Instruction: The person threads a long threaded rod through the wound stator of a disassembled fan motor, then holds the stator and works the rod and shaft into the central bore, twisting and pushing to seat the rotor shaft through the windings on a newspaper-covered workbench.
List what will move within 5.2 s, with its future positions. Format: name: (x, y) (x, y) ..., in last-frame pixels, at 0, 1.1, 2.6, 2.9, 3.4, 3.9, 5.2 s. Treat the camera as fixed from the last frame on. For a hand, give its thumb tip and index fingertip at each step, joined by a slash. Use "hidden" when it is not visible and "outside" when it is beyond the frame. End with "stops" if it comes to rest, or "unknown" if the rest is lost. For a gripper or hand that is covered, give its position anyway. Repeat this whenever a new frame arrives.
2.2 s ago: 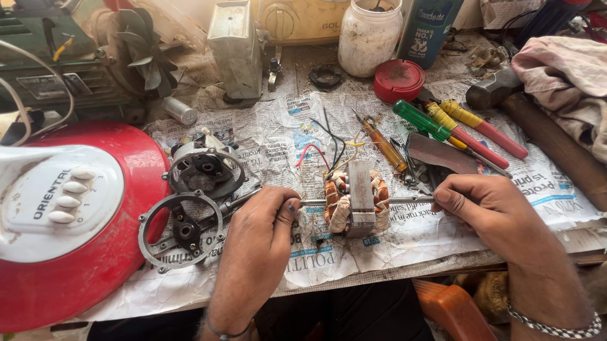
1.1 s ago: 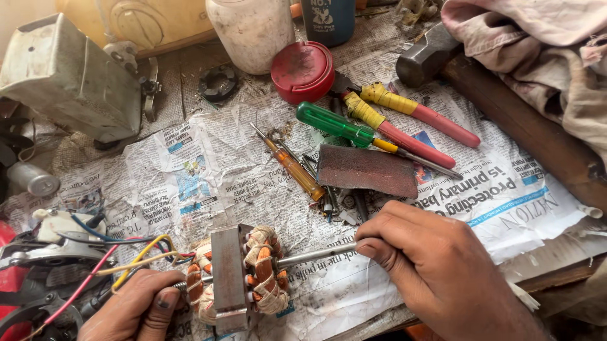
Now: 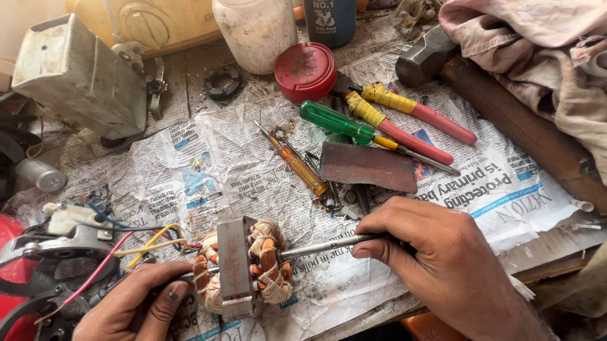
copper-wound fan motor stator with wires: (238, 267) (218, 281) (208, 285) (210, 283) (205, 287) (202, 287) (207, 288)
long steel rotor shaft: (288, 254) (268, 268) (255, 274) (263, 269) (261, 272) (258, 273) (254, 279)
left hand: (182, 280)/(187, 263) (160, 308)/(167, 279) (148, 311)/(157, 280) (145, 312)/(154, 280) (142, 315)/(150, 283) (138, 314)/(145, 283) (143, 316)/(149, 283)
right hand: (357, 253)/(363, 233) (331, 271)/(339, 252) (319, 279)/(332, 258) (326, 279)/(336, 244) (322, 282)/(326, 250) (320, 284)/(327, 254) (328, 267)/(335, 262)

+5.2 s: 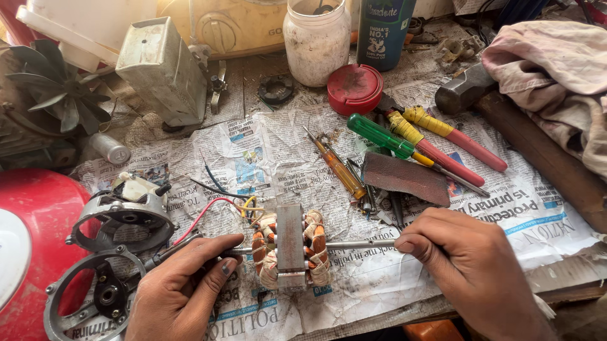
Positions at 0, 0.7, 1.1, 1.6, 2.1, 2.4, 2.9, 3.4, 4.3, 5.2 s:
right hand: (399, 243)/(404, 240) (398, 255)/(405, 235) (401, 251)/(404, 234) (403, 251)/(408, 233) (401, 254)/(407, 233) (402, 247)/(406, 235) (401, 245)/(403, 235) (400, 245)/(404, 234) (401, 255)/(403, 236) (407, 237)/(411, 239)

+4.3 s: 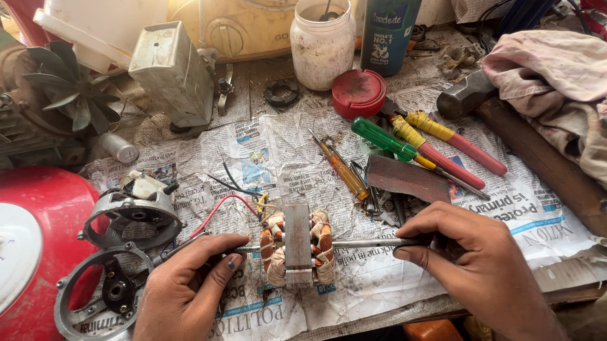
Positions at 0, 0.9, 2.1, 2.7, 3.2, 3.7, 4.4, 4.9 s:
right hand: (400, 258)/(402, 239) (406, 240)/(410, 243) (401, 255)/(407, 237) (397, 257)/(402, 235) (402, 260)/(405, 236) (409, 243)/(411, 241) (406, 247)/(409, 235) (399, 251)/(398, 232)

